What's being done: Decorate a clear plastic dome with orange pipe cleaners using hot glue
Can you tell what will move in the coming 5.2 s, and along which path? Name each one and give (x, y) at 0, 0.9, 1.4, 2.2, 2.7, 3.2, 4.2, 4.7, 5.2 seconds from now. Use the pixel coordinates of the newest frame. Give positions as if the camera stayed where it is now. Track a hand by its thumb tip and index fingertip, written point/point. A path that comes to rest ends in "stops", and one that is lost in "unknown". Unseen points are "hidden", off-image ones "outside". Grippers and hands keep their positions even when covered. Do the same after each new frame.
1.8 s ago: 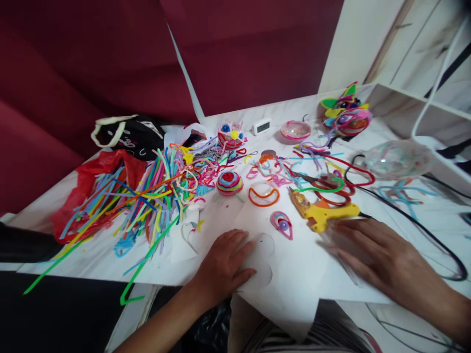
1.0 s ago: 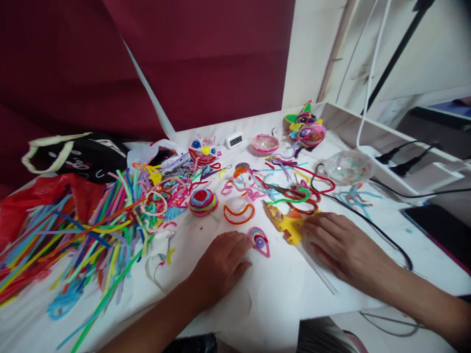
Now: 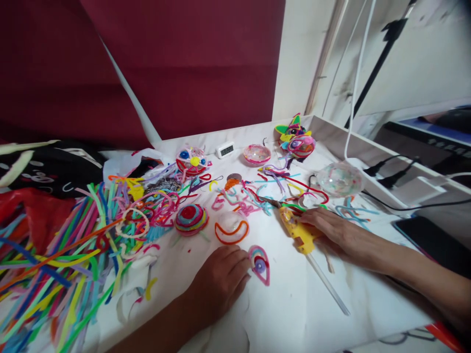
yellow hot glue gun: (299, 233) (297, 213) (304, 216) stops
left hand: (248, 274)/(257, 263) (255, 275)/(260, 268) (262, 291)/(272, 289) (256, 284)/(270, 277) (248, 288)/(258, 281) (236, 280)/(225, 300) (230, 245)/(224, 226) (237, 246)/(226, 215) (243, 243)/(228, 211)
right hand: (315, 238)/(297, 224) (315, 222)/(302, 203) (312, 254)/(301, 255) (316, 249)/(304, 248) (319, 241)/(307, 238) (322, 231)/(321, 236) (288, 238)/(282, 241) (294, 252)/(287, 251) (292, 253)/(283, 252)

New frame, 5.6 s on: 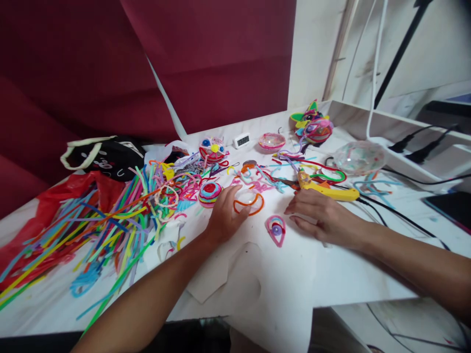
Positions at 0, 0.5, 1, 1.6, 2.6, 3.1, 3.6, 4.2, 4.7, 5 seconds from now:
purple tassel with cord: hidden hidden hidden hidden hidden hidden hidden (218, 167) (217, 160) (215, 156)
left hand: (248, 207)/(242, 187) (250, 214)/(249, 193) (249, 215)/(253, 196) (238, 205)/(239, 189) (193, 167)/(195, 169) (203, 162)/(201, 166) (198, 155)/(194, 167) (215, 166)/(215, 169) (216, 158)/(213, 157) (214, 153)/(209, 151)
right hand: (294, 220)/(285, 218) (277, 246)/(261, 231) (278, 242)/(266, 236) (289, 229)/(275, 223) (285, 228)/(275, 232) (287, 223)/(275, 229) (285, 225)/(277, 232) (287, 225)/(278, 233) unknown

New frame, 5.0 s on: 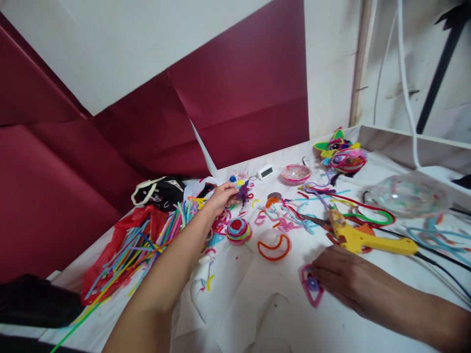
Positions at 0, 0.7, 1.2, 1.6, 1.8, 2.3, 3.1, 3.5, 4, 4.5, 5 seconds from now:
purple tassel with cord: (243, 193) (257, 185) (271, 195) stops
left hand: (241, 191)/(237, 189) (250, 178)/(245, 175) (248, 197)/(247, 195) (247, 201)/(245, 201) (246, 204)/(244, 204) (244, 213)/(242, 213) (231, 189)/(233, 184) (232, 192)/(232, 194) (226, 198)/(233, 194) (232, 201)/(237, 193) (221, 221)/(223, 219)
right hand: (321, 282)/(319, 291) (323, 281)/(317, 290) (322, 282)/(311, 286) (323, 280)/(310, 284) (322, 279)/(310, 283) (321, 277)/(309, 281) (322, 281)/(315, 286) (323, 281)/(317, 290) (328, 273)/(317, 281) (329, 270)/(313, 270) (337, 248)/(323, 244)

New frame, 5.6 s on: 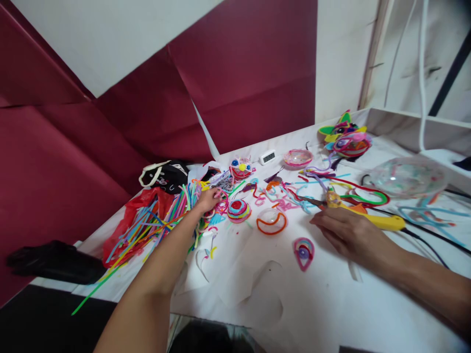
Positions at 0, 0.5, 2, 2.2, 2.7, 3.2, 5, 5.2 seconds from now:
long pink pipe cleaner: hidden hidden hidden hidden hidden (165, 220) (155, 187) (144, 184)
left hand: (221, 199)/(220, 198) (212, 193)/(215, 188) (176, 214)/(172, 217) (173, 212)/(170, 216) (167, 214)/(164, 210) (172, 223)/(173, 221) (156, 191)/(151, 193) (150, 190)/(147, 192)
right hand: (323, 229)/(311, 226) (324, 230)/(311, 228) (319, 243)/(308, 234) (318, 242)/(308, 235) (319, 242)/(309, 238) (319, 243)/(310, 239) (318, 241)/(309, 243) (320, 231)/(309, 231)

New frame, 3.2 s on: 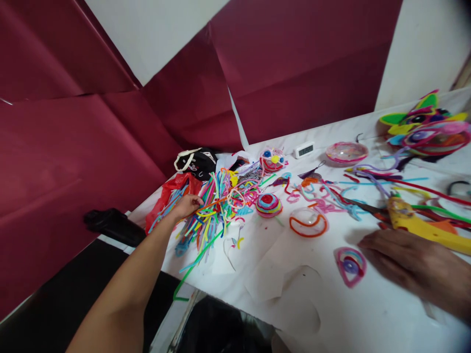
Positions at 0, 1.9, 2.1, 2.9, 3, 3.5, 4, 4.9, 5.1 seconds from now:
long pink pipe cleaner: (196, 203) (190, 170) (182, 166) (324, 242) (321, 241) (318, 243) (325, 246) (301, 228) (312, 226)
left hand: (201, 206)/(202, 205) (190, 174)/(186, 176) (186, 173)/(184, 174) (320, 246)/(315, 252) (315, 245)/(310, 250) (322, 244)/(324, 249) (338, 248)/(341, 240) (360, 285)/(369, 262) (355, 278)/(358, 261)
right hand: (373, 257)/(359, 249) (372, 254)/(357, 253) (380, 243)/(361, 240) (392, 245)/(374, 240) (394, 245)/(376, 239) (383, 245)/(365, 243) (412, 225)/(396, 222) (398, 237)/(382, 235) (391, 240)/(384, 245)

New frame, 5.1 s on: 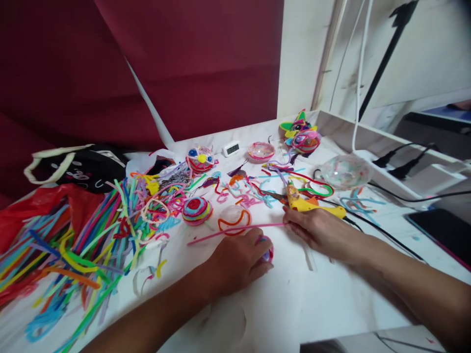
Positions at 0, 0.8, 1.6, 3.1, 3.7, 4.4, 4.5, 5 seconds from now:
long pink pipe cleaner: (237, 228) (242, 212) (232, 201) (254, 252) (240, 301) (255, 302) (258, 303) (263, 308)
pink teardrop pipe cleaner eye: (266, 250) (261, 251) (258, 255) (242, 248) stops
left hand: (271, 267)/(273, 249) (241, 236)/(244, 229) (265, 275)/(268, 256) (247, 259)/(255, 255) (257, 277)/(263, 271) (260, 259)/(259, 272) (261, 260)/(260, 273) (262, 263)/(263, 276)
right hand: (289, 225)/(287, 230) (295, 220)/(292, 219) (288, 219)/(290, 223) (296, 240)/(293, 244) (292, 253)/(302, 269) (270, 256)/(272, 252) (269, 257)/(271, 254) (262, 259)/(268, 255)

